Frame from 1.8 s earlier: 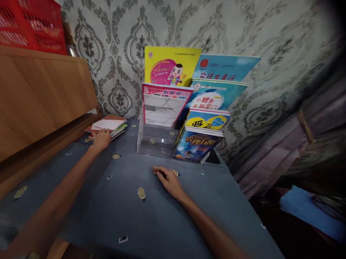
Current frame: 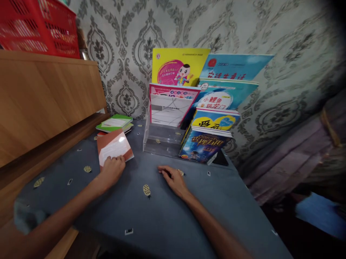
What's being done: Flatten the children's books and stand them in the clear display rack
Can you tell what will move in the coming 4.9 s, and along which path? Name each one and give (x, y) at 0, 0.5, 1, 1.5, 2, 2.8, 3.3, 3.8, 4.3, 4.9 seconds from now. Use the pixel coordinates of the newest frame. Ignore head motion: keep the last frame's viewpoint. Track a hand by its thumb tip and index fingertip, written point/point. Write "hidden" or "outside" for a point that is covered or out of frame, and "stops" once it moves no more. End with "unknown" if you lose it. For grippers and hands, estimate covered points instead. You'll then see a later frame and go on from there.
orange-bordered children's puzzle book: (114, 148) (121, 166) (133, 172) (148, 181) (152, 179) (152, 179) (152, 179) (155, 180) (155, 182) (161, 185)
left hand: (119, 166)/(124, 161) (116, 158)/(115, 153) unknown
right hand: (162, 171)/(156, 169) (163, 172)/(156, 169) (160, 176)/(153, 173) (159, 177)/(153, 173) (152, 186)/(147, 178) (148, 183)/(146, 171) (149, 177)/(152, 165) (155, 176)/(155, 166) (159, 177)/(159, 167) (174, 180)/(170, 184)

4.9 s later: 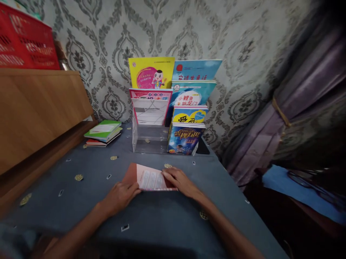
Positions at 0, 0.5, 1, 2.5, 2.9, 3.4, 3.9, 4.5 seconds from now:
orange-bordered children's puzzle book: (150, 178) (151, 167) (139, 183) stops
left hand: (139, 190)/(137, 192) (134, 164)/(125, 175) (127, 168)/(126, 169) (162, 173)/(159, 168) (162, 173)/(158, 171) stops
right hand: (163, 172)/(160, 177) (183, 166)/(170, 170) (160, 168)/(163, 177) (169, 161)/(164, 159) (170, 160)/(165, 158) (170, 160)/(166, 156) (170, 161)/(164, 157) (169, 161)/(164, 159)

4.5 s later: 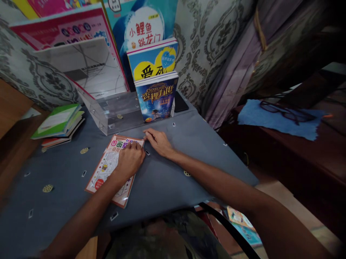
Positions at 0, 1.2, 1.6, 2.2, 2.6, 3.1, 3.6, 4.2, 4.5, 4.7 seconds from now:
left hand: (142, 148)/(138, 149) (120, 200)/(128, 175) (131, 195)/(135, 174) (134, 190)/(138, 185) (132, 190)/(140, 184) (133, 192)/(139, 185) (133, 193)/(138, 186) (107, 146)/(109, 145) (107, 147)/(109, 142) (105, 147)/(109, 141)
right hand: (145, 133)/(140, 132) (138, 145)/(136, 142) (135, 142)/(134, 139) (135, 158)/(130, 155) (139, 177)/(134, 179) (142, 187)/(135, 190) (145, 197)/(139, 195) (146, 195)/(139, 196) (140, 186)/(135, 188) (129, 168)/(124, 167)

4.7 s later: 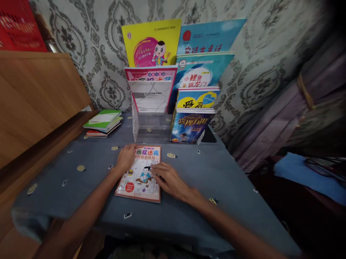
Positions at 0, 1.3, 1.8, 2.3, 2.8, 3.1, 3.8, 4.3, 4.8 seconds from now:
left hand: (132, 150)/(136, 146) (131, 149)/(135, 144) (138, 151)/(140, 147) (152, 152)/(157, 148) (154, 152)/(161, 149) (153, 153)/(162, 152) (153, 156)/(164, 156) (153, 158)/(164, 158) (151, 159)/(163, 160)
right hand: (153, 175)/(148, 173) (151, 156)/(148, 151) (161, 149)/(156, 143) (162, 146)/(158, 142) (163, 148)/(158, 145) (165, 148)/(159, 144) (163, 151)/(156, 147) (164, 153)/(156, 148) (164, 154)/(155, 151)

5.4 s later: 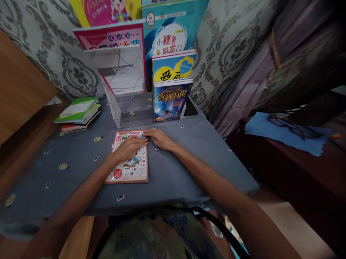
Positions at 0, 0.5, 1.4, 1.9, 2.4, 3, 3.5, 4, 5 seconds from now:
orange-bordered children's puzzle book: (129, 155) (129, 155) (128, 156) (131, 152) stops
left hand: (137, 146)/(151, 144) (136, 156)/(151, 153) (140, 183)/(151, 178) (147, 175)/(155, 169) (149, 169)/(155, 164) (149, 173)/(155, 167) (139, 184)/(149, 171) (110, 194)/(123, 177) (115, 148)/(112, 141)
right hand: (151, 137)/(140, 136) (148, 136)/(140, 136) (148, 136)/(139, 136) (148, 136)/(139, 136) (151, 139)/(140, 139) (160, 161)/(147, 155) (167, 171)/(147, 164) (167, 171)/(147, 164) (144, 150)/(140, 143)

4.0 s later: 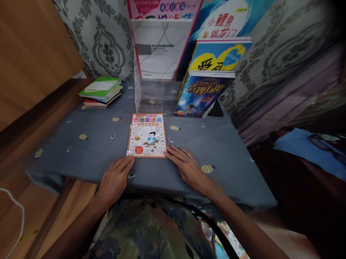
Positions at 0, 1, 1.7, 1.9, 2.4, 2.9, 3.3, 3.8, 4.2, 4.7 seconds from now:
orange-bordered children's puzzle book: (147, 135) (147, 135) (151, 134) (151, 134) (151, 133) (152, 133) (152, 133) (152, 133) (161, 118) (161, 117)
left hand: (122, 171)/(136, 159) (133, 130)/(131, 124) (136, 130)/(136, 125) (136, 130)/(137, 124) (135, 129)/(136, 122) (137, 130)/(138, 124) (137, 130)/(139, 125) (138, 129)/(140, 125) (144, 119)/(146, 112) (146, 124)/(143, 114)
right hand: (179, 164)/(161, 152) (160, 139)/(157, 132) (165, 135)/(164, 122) (167, 131)/(166, 122) (169, 130)/(163, 127) (170, 129)/(164, 125) (170, 129)/(164, 126) (170, 129)/(164, 125) (180, 123)/(176, 114) (182, 124)/(176, 118)

